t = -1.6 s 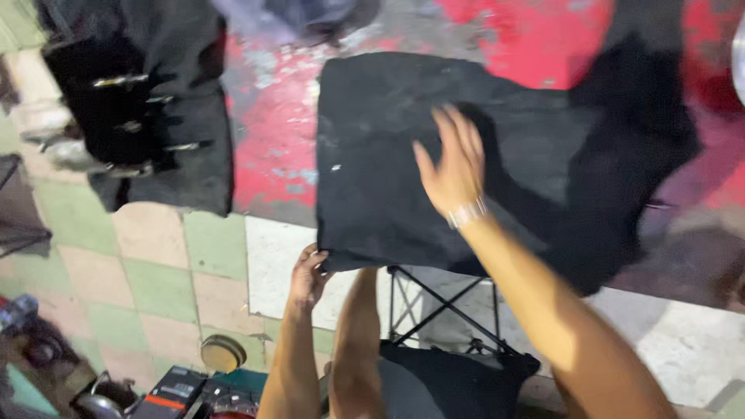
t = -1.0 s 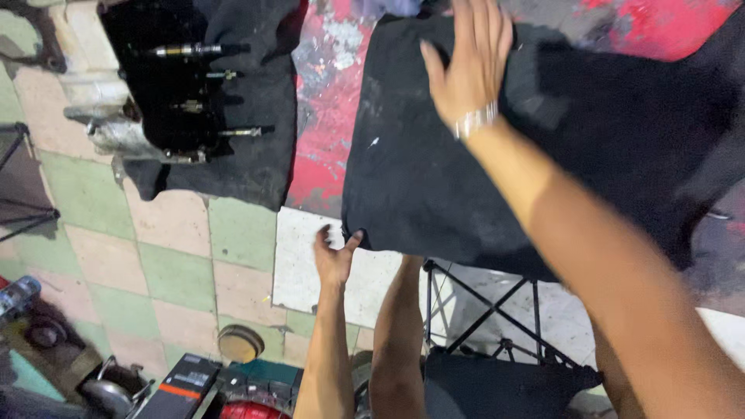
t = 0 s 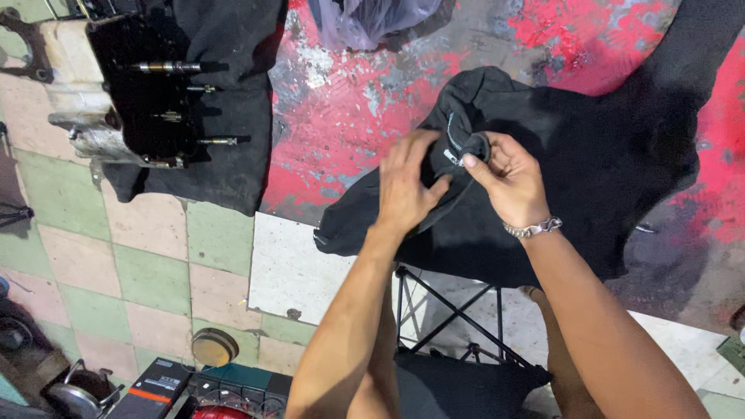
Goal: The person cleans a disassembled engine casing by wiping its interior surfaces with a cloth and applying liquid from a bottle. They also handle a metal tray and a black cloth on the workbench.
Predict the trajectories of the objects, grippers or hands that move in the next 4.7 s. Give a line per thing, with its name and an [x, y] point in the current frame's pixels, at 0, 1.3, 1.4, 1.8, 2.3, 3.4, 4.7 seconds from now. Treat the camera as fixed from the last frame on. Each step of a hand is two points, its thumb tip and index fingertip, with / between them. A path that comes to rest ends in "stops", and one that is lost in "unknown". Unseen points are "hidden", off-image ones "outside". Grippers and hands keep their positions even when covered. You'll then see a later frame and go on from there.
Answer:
black T-shirt cloth: [541, 175] [520, 170] [523, 172] [596, 206] stops
empty aluminium tray: hidden hidden hidden outside outside [462, 149] [654, 403]
left hand: [443, 179]/[431, 137] [345, 207]/[341, 209] [337, 212]/[332, 213] [488, 253]/[483, 251] [693, 318]/[685, 316] [341, 216]/[336, 209] [386, 370]/[393, 343]
right hand: [469, 162]/[472, 141] [397, 174]/[382, 131] [385, 178]/[380, 129] [557, 257]/[555, 240] outside [403, 230]/[393, 230] [512, 376]/[509, 357]

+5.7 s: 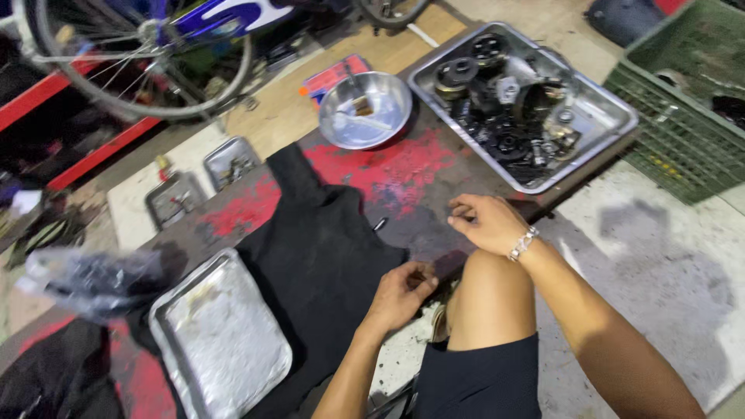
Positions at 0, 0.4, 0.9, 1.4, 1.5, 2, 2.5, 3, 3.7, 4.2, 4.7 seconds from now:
oily black engine cover: [729, 108] [729, 108] [729, 108] [729, 108] [729, 108] [729, 108] [729, 108] [639, 150] [640, 143] [714, 44] [669, 12]
left hand: [433, 281]/[430, 274] [414, 249]/[416, 247] [427, 244]/[430, 244] [675, 136]/[647, 150] [718, 110]/[690, 129] [722, 83]/[706, 94] [676, 92]/[674, 103] [599, 187]/[575, 199] [604, 191]/[600, 201] [672, 112]/[663, 129] outside/[734, 4]
right hand: [449, 223]/[449, 207] [451, 220]/[453, 212] [510, 182]/[507, 177] outside outside outside [701, 131]/[692, 132] [675, 155]/[672, 154] [694, 167]/[686, 167] outside outside/[693, 4]

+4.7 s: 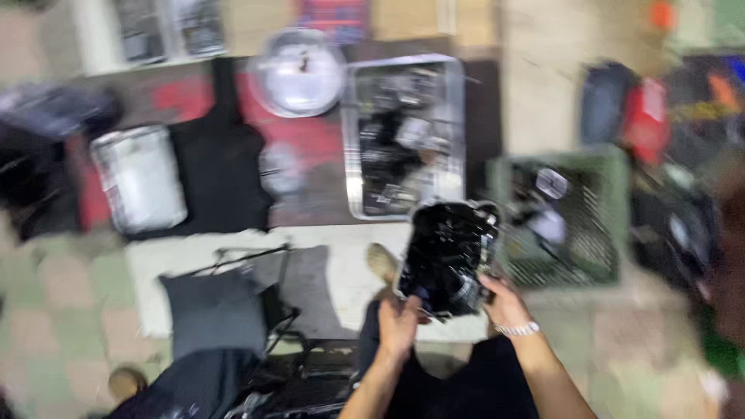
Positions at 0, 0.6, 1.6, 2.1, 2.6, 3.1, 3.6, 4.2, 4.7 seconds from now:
oily black engine cover: [449, 258] [258, 199] [271, 187] [238, 174] [230, 182] [234, 179] [231, 182] [240, 179] [229, 180]
left hand: [415, 298]/[416, 298] [242, 247]/[251, 252] [193, 196]/[199, 194] [212, 184]/[219, 179] [223, 171]/[223, 165] [214, 167]/[219, 167] [211, 168]/[218, 171] [229, 163]/[230, 170] [219, 168]/[220, 166]
right hand: [480, 281]/[480, 258] [295, 198]/[292, 186] [270, 195]/[272, 195] [257, 173]/[260, 175] [226, 207]/[251, 179] [248, 203]/[256, 196] [244, 207]/[251, 206] [244, 209]/[251, 209] [236, 208]/[245, 206]

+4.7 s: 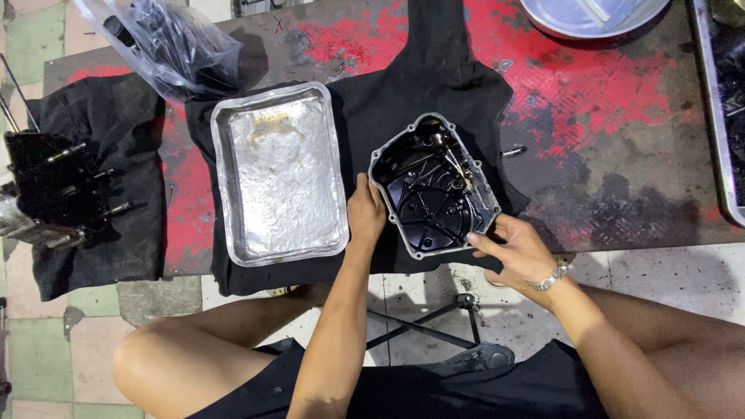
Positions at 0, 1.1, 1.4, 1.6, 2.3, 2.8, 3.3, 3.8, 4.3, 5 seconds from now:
dark metal lever shaft: hidden hidden hidden hidden hidden hidden hidden hidden [359, 201] [355, 217]
left hand: [374, 181]/[370, 180] [366, 186]/[369, 193] [365, 184]/[368, 190] [363, 184]/[371, 192] [365, 180]/[374, 191] [363, 182]/[366, 190] [363, 182]/[365, 190] [366, 189]/[370, 195] [341, 212]/[349, 217] [333, 240]/[343, 247]

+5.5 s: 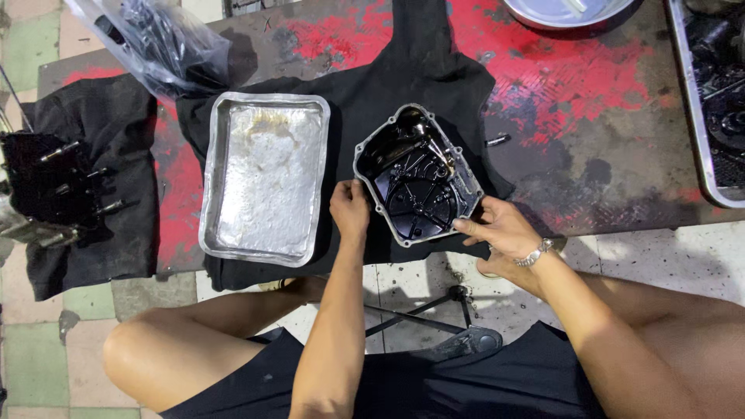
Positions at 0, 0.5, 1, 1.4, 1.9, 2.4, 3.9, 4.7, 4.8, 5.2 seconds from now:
left hand: [353, 180]/[356, 187] [353, 180]/[357, 173] [358, 182]/[345, 167] [353, 168]/[361, 182] [358, 169]/[363, 181] [368, 174]/[371, 181] [367, 188]/[356, 175] [360, 184]/[361, 177] [366, 188]/[363, 183] [363, 191]/[362, 188]
right hand: [458, 223]/[458, 210] [458, 227]/[460, 214] [457, 227]/[460, 215] [457, 227]/[459, 214] [461, 222]/[463, 211] [397, 243]/[486, 196] [414, 233]/[494, 181] stops

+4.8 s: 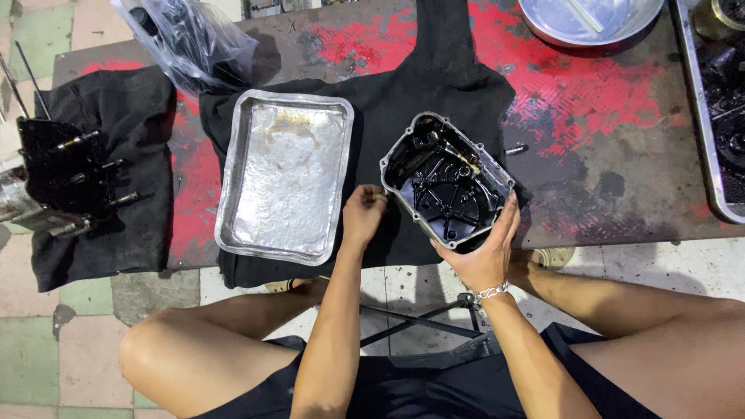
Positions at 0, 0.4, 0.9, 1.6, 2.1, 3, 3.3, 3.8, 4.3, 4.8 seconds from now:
oily black engine cover: [447, 180] [447, 181] [447, 182] [448, 183] [447, 182] [458, 187] [460, 184] [506, 172] [536, 162] [536, 162]
dark metal lever shaft: [383, 196] [382, 196] [381, 196] [372, 207] [374, 216] [348, 239] [376, 208] [492, 160] [711, 125] hidden
left hand: [382, 198]/[379, 193] [380, 200]/[378, 197] [385, 205]/[374, 192] [355, 219]/[360, 222] [366, 244]/[348, 239] [351, 273]/[332, 271] [379, 259]/[362, 249] [490, 211]/[474, 203] [709, 137]/[662, 154] [531, 221]/[524, 211]
right hand: [434, 242]/[517, 194] [434, 242]/[516, 196] [433, 243]/[516, 197] [434, 243]/[517, 198] [432, 244]/[515, 199] [438, 250]/[527, 198] [527, 248]/[541, 243] [558, 190]/[564, 195] [540, 258]/[536, 238] [510, 230]/[518, 198]

